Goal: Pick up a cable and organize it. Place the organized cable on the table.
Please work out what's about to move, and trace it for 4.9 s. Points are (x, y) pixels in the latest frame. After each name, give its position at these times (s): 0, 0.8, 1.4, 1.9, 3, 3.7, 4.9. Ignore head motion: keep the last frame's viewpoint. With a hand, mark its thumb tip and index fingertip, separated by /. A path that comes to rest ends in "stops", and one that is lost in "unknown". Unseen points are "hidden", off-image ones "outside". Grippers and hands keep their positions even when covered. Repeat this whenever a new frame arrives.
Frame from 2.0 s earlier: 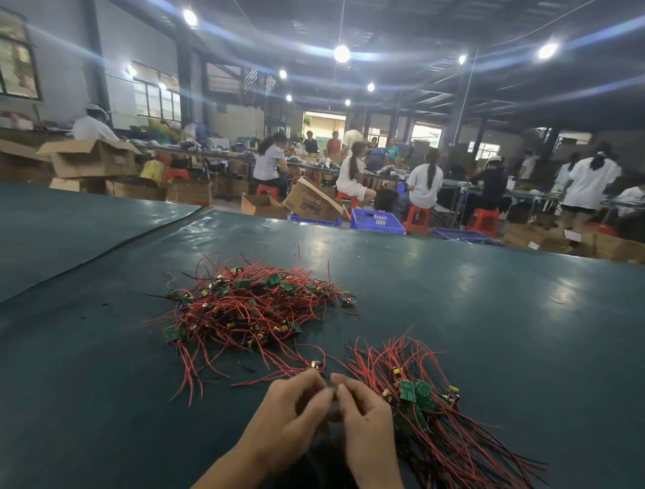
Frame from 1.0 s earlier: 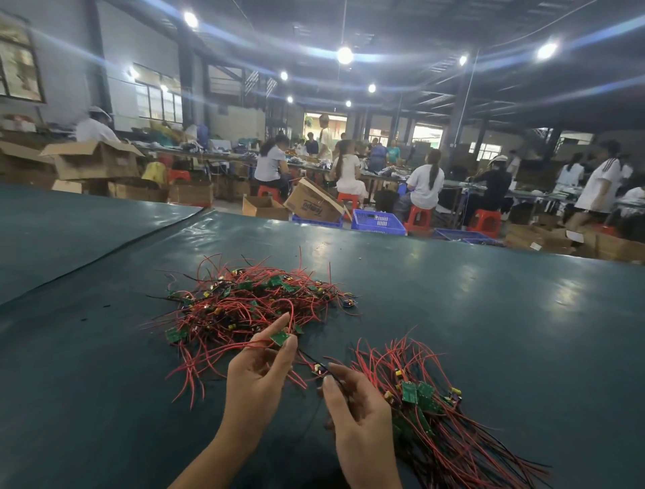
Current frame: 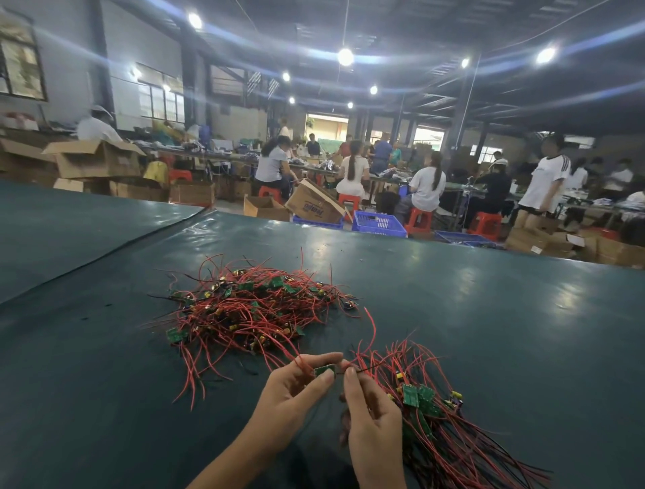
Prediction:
small circuit board with red and black wires: (324, 370) (324, 382) (318, 382) (306, 376) (310, 390) (296, 380) (268, 360)
left hand: (328, 379)/(342, 363) (334, 374)/(337, 378) (335, 368)/(342, 398) (321, 371)/(324, 384) (349, 373)/(349, 397) (334, 367)/(326, 394) (297, 348)/(295, 365)
right hand: (344, 370)/(329, 368) (351, 370)/(336, 382) (362, 368)/(345, 369) (366, 367)/(353, 369) (337, 371)/(314, 379) (360, 367)/(344, 369) (362, 371)/(346, 370)

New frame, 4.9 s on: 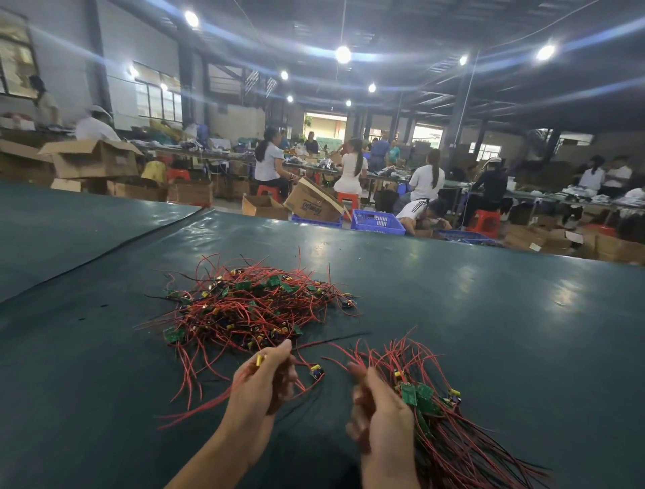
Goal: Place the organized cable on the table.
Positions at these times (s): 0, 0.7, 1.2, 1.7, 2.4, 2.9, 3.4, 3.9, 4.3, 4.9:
small circuit board with red and black wires: (264, 360) (305, 385) (287, 374) (291, 370) (281, 356) (335, 386) (326, 383) (324, 385) (310, 372) (297, 366)
left hand: (294, 347)/(291, 364) (339, 381)/(331, 404) (320, 377)/(307, 392) (325, 361)/(321, 386) (293, 342)/(287, 369) (326, 375)/(326, 405) (329, 365)/(324, 415) (328, 365)/(329, 400) (312, 350)/(303, 391) (303, 345)/(305, 378)
right hand: (359, 370)/(343, 369) (373, 364)/(351, 367) (382, 362)/(364, 364) (397, 365)/(373, 367) (394, 358)/(349, 373) (338, 369)/(322, 375) (335, 373)/(315, 377) (332, 373)/(315, 386) (385, 364)/(370, 363) (342, 363)/(323, 385)

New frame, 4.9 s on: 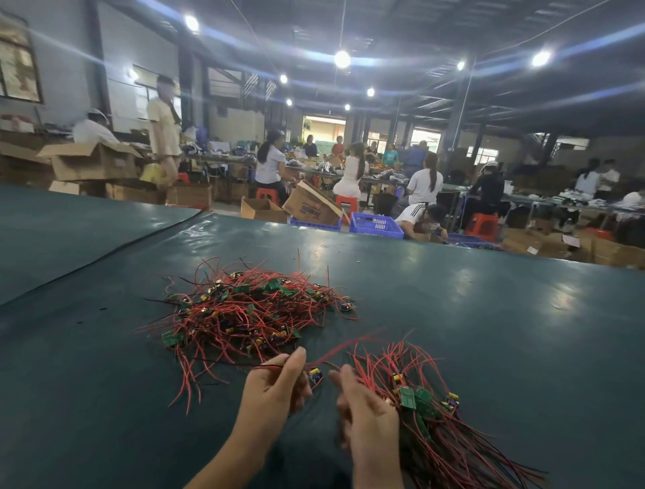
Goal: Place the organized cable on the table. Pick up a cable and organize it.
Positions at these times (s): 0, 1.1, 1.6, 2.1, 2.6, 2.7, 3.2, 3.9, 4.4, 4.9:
small circuit board with red and black wires: (297, 370) (314, 379) (366, 381) (400, 383) (400, 383) (400, 383) hidden hidden hidden hidden
small circuit board with red and black wires: (315, 376) (315, 376) (315, 376) (315, 376) (315, 376) (315, 376) (348, 386) (361, 389) (336, 386) (328, 401)
left hand: (303, 349)/(305, 382) (317, 361)/(316, 404) (290, 344)/(306, 362) (293, 387)/(288, 362) (305, 404)/(304, 372) (309, 403)/(311, 383) (315, 388)/(318, 391) (315, 390)/(313, 387) (325, 371)/(344, 380) (332, 378)/(325, 396)
right hand: (342, 367)/(323, 389) (356, 366)/(336, 392) (374, 369)/(361, 412) (419, 371)/(385, 378) (407, 369)/(374, 378) (406, 369)/(372, 379) (388, 366)/(362, 382) (350, 377)/(338, 377) (333, 384)/(314, 380) (351, 371)/(314, 396)

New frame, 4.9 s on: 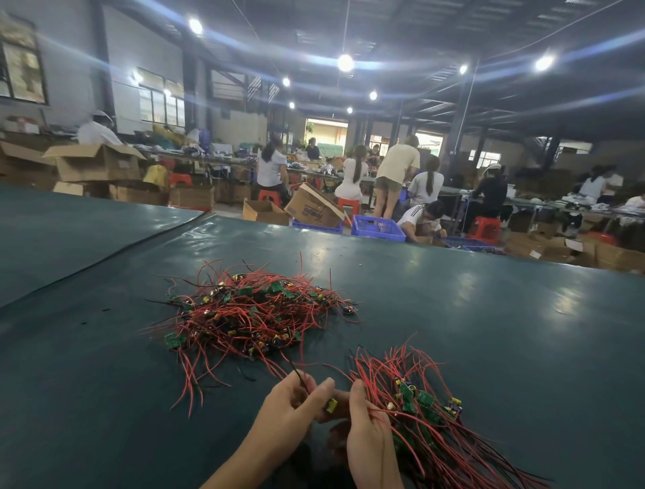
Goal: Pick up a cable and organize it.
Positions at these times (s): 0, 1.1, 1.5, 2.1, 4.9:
small circuit board with red and black wires: (331, 405) (330, 406) (321, 398) (326, 404) (318, 387)
left hand: (334, 382)/(326, 401) (338, 385)/(331, 424) (338, 377)/(321, 419) (338, 382)/(338, 420) (322, 376)/(321, 416)
right hand: (353, 375)/(316, 400) (331, 385)/(318, 413) (366, 371)/(354, 378) (325, 383)/(313, 398) (378, 370)/(360, 382)

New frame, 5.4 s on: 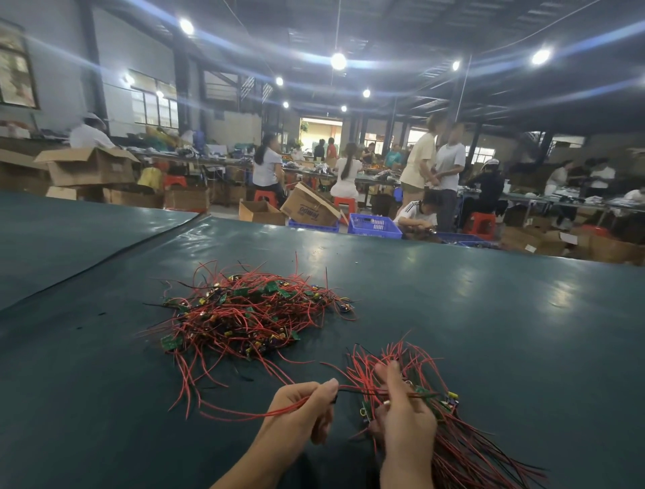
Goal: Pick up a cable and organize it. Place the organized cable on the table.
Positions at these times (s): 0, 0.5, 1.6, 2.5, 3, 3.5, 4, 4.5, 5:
small circuit board with red and black wires: (330, 394) (405, 384) (404, 364) stops
small circuit board with red and black wires: hidden hidden (256, 346) (262, 351) (294, 392) (299, 374) (297, 362) (321, 396) (325, 391)
left hand: (336, 379)/(326, 422) (312, 373)/(303, 410) (263, 358)/(257, 330) (275, 360)/(282, 354) (354, 433)/(358, 432) (303, 357)/(326, 378) (288, 354)/(296, 348) (325, 395)/(328, 382) (322, 385)/(325, 377)
right hand: (386, 362)/(367, 369) (415, 371)/(391, 380) (420, 385)/(412, 368) (379, 364)/(358, 364) (331, 379)/(313, 384) (341, 386)/(339, 373) (339, 376)/(336, 385) (324, 384)/(317, 394) (345, 379)/(317, 400)

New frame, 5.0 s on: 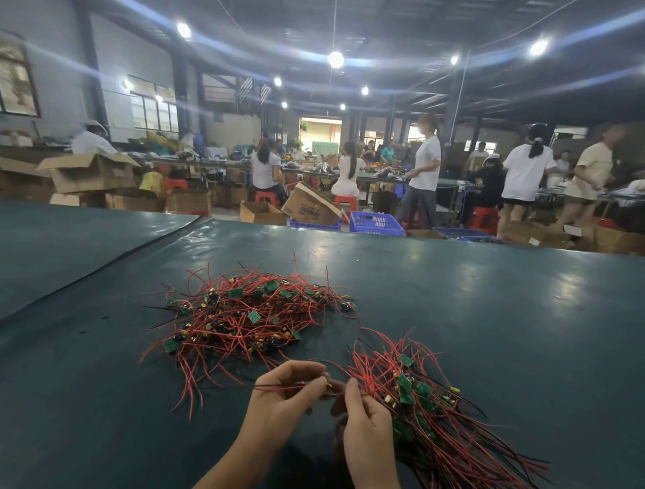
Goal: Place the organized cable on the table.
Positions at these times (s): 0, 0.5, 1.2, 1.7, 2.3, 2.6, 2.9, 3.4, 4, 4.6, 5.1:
small circuit board with red and black wires: (326, 389) (323, 391) (328, 395) (323, 388) (319, 392) (308, 369) (314, 366) (320, 401) (340, 392) (331, 396) (320, 396)
left hand: (323, 383)/(325, 376) (325, 369)/(336, 409) (326, 380)/(326, 416) (325, 371)/(326, 403) (329, 378)/(316, 411) (309, 358)/(319, 383) (320, 367)/(325, 384) (332, 388)/(345, 410) (344, 410)/(341, 423) (330, 374)/(351, 408) (336, 380)/(327, 426)
right hand: (346, 377)/(319, 399) (336, 375)/(316, 385) (345, 375)/(327, 381) (336, 373)/(320, 395) (391, 369)/(375, 368) (384, 365)/(368, 361) (393, 362)/(373, 360) (336, 373)/(307, 390) (345, 377)/(331, 392) (334, 377)/(319, 395) (374, 368)/(359, 375)

